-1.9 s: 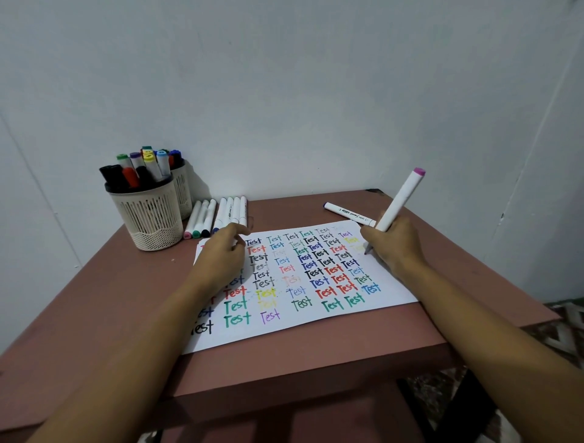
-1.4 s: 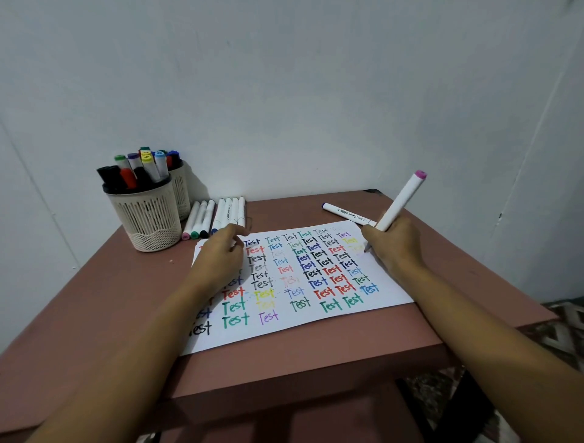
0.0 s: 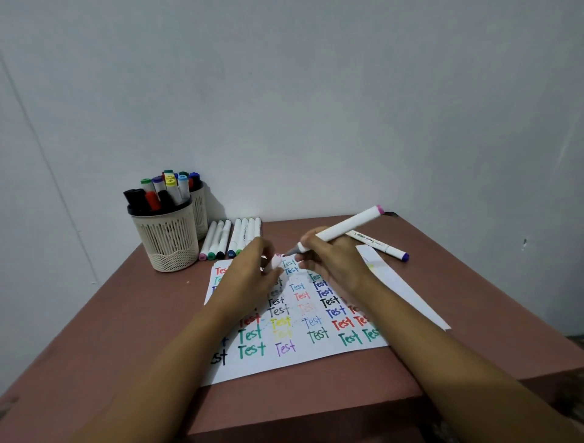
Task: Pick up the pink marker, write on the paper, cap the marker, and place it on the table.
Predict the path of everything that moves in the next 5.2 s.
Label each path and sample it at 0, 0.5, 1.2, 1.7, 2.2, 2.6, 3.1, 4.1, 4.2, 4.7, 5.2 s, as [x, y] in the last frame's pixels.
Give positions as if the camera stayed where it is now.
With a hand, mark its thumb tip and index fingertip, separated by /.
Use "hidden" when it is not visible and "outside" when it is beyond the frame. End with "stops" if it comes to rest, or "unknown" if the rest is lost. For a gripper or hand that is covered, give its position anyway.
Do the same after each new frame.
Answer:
white marker with pink ends: [336, 230] [334, 231] [331, 244] [338, 238] [354, 229] [367, 235] [372, 232] [375, 240] stops
white marker with red ends: [257, 229] [257, 229] [257, 229] [257, 229] [257, 229] [257, 229] [257, 229] [254, 231] [258, 232] [304, 233] [321, 247]
white marker with dark blue ends: [377, 245] [377, 245] [377, 245] [377, 245] [377, 245] [360, 226] [368, 225] [378, 235] stops
white cap with pink end: [275, 261] [275, 263] [286, 262] [306, 260] [334, 215] [346, 228] [354, 226] stops
white cap with red end: hidden hidden hidden hidden hidden hidden hidden hidden hidden [272, 240] [292, 260]
left hand: [281, 264]/[275, 252] [283, 266]/[275, 248] [292, 264]/[276, 274] [292, 255]/[295, 244] [266, 254]/[267, 251] [267, 257]/[268, 255] [267, 263]/[269, 261] [263, 273]/[251, 277] [264, 273]/[251, 276] [267, 260]/[264, 239] [291, 262]/[283, 258]
right hand: [302, 243]/[302, 245] [302, 239]/[302, 242] [294, 249]/[296, 254] [318, 228]/[319, 236] [350, 230]/[361, 233] [368, 235]/[367, 229] [374, 227]/[383, 233] [255, 249]/[258, 242] [260, 241]/[261, 235] [339, 224]/[327, 225] [304, 248]/[302, 253]

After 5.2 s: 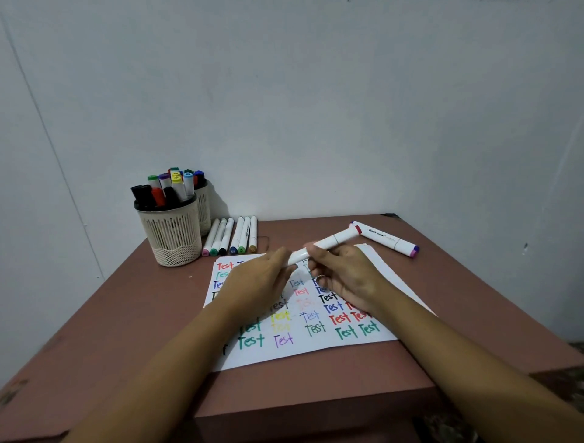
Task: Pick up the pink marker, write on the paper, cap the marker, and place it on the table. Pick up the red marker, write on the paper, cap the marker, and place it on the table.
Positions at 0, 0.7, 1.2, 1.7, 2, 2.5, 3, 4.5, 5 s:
white marker with red ends: [322, 246] [351, 233] [419, 229] [392, 234] [391, 235] [385, 236] [410, 234] [417, 239] [413, 239]
white cap with red end: [294, 258] [268, 263] [259, 261] [250, 259] [252, 259] [253, 259] stops
left hand: [293, 261]/[285, 257] [296, 259]/[280, 238] [252, 253]/[258, 237] [254, 258]/[253, 237] [256, 259]/[255, 240] [256, 259]/[256, 242] [256, 261]/[255, 244] [257, 263]/[262, 250] [261, 261]/[264, 248]
right hand: [307, 247]/[304, 253] [345, 224]/[338, 232] [377, 228]/[379, 235] [371, 248]/[378, 254] [370, 253]/[376, 256] [371, 255]/[380, 260] [380, 252]/[392, 255] [387, 258]/[394, 260] [387, 256]/[395, 261]

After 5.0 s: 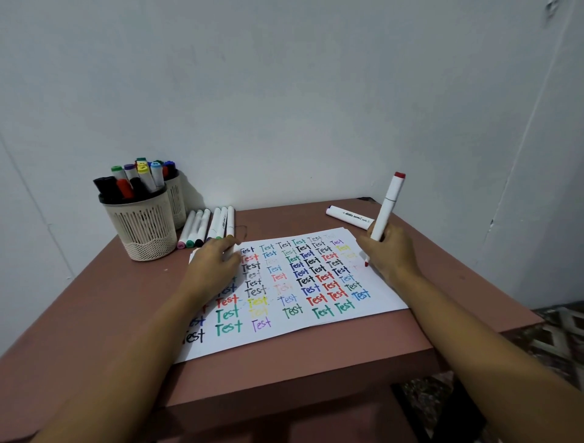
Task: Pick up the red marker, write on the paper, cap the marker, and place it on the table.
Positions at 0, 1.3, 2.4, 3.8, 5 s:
white marker with red ends: [384, 217] [297, 218] [295, 228] [267, 235] [345, 217]
white cap with red end: [233, 249] [256, 249] [268, 245] [244, 242] [332, 212]
left hand: [237, 248]/[240, 236] [263, 248]/[263, 240] [270, 248]/[269, 245] [260, 238]/[261, 230] [250, 260]/[243, 250]
right hand: [362, 236]/[369, 240] [281, 227]/[282, 230] [270, 236]/[272, 244] [287, 218]/[285, 228] [360, 221]/[356, 215]

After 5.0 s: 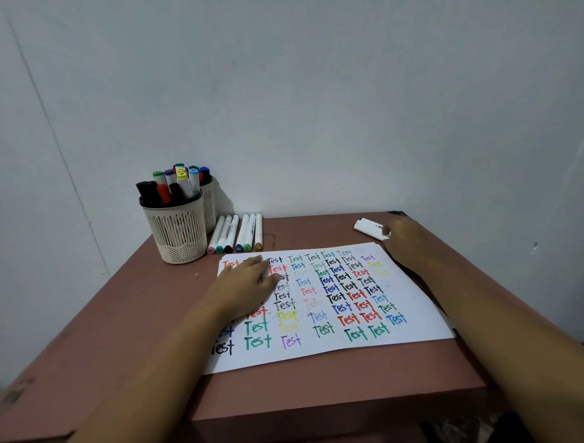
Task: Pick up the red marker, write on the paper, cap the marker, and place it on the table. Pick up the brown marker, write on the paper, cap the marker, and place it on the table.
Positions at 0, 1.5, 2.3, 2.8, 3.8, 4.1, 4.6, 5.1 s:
white marker with red ends: [379, 234] [386, 244] stops
white marker with brown ends: [259, 231] [290, 226] [331, 251] [380, 236] [424, 243] [427, 243] stops
white cap with brown end: hidden [259, 229] [298, 266] [261, 258] stops
left hand: [278, 271]/[271, 260] [267, 252]/[264, 245] [308, 268]/[297, 257] [276, 248]/[274, 244] [261, 259]/[267, 237] stops
right hand: [392, 237]/[387, 230] [323, 219]/[314, 219] [319, 253]/[317, 254] [370, 224]/[357, 224] [389, 260]/[395, 263] [390, 258]/[393, 262] [392, 256]/[400, 261] [397, 253]/[401, 259]

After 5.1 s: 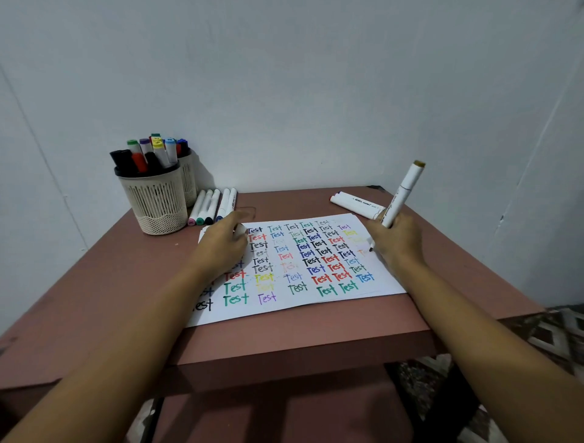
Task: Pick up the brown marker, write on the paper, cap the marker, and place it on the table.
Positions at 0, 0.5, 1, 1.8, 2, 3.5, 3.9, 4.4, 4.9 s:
white marker with brown ends: [397, 204] [398, 207] [398, 204] [406, 190] [363, 170] [301, 195] [324, 175] [347, 204] [356, 208]
white cap with brown end: [240, 229] [241, 230] [241, 230] [254, 230] [258, 231] [278, 226] [320, 148] [334, 202] [333, 201]
left hand: [243, 231]/[250, 211] [244, 231]/[251, 210] [243, 231]/[251, 209] [260, 231]/[264, 221] [265, 232]/[270, 218] [283, 225]/[283, 222] [249, 221]/[246, 209] [254, 238]/[254, 229] [260, 243]/[257, 229]
right hand: [371, 221]/[374, 226] [372, 222]/[375, 225] [376, 221]/[379, 228] [359, 198]/[359, 209] [325, 202]/[324, 201] [281, 209]/[285, 218] [330, 178]/[336, 180] [360, 210]/[363, 204] [319, 192]/[323, 191]

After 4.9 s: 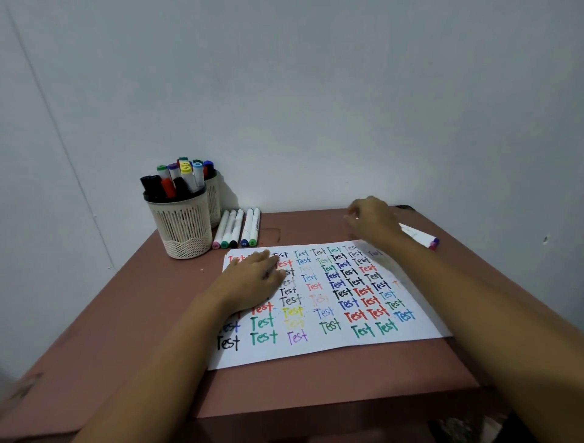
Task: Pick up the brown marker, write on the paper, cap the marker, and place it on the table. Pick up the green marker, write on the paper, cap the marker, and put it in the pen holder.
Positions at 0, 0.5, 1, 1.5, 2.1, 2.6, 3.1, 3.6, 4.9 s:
white marker with green ends: [255, 227] [248, 224] [270, 219] [317, 245] [345, 248] [365, 234] [445, 231] [450, 248] [451, 248]
white cap with green end: hidden hidden [259, 212] [277, 250] [301, 261] [281, 259] [255, 252] [259, 254] [263, 254]
left hand: [283, 268]/[279, 252] [282, 268]/[276, 254] [278, 267]/[273, 252] [272, 249]/[273, 232] [310, 264]/[304, 258] [308, 264]/[297, 249] [259, 253]/[266, 246] stops
right hand: [344, 214]/[348, 212] [248, 224]/[245, 232] [272, 216]/[280, 220] [358, 221]/[344, 234] [326, 246]/[323, 254] [356, 222]/[349, 228] [391, 234]/[394, 244] [401, 269]/[409, 271] [408, 267]/[416, 271]

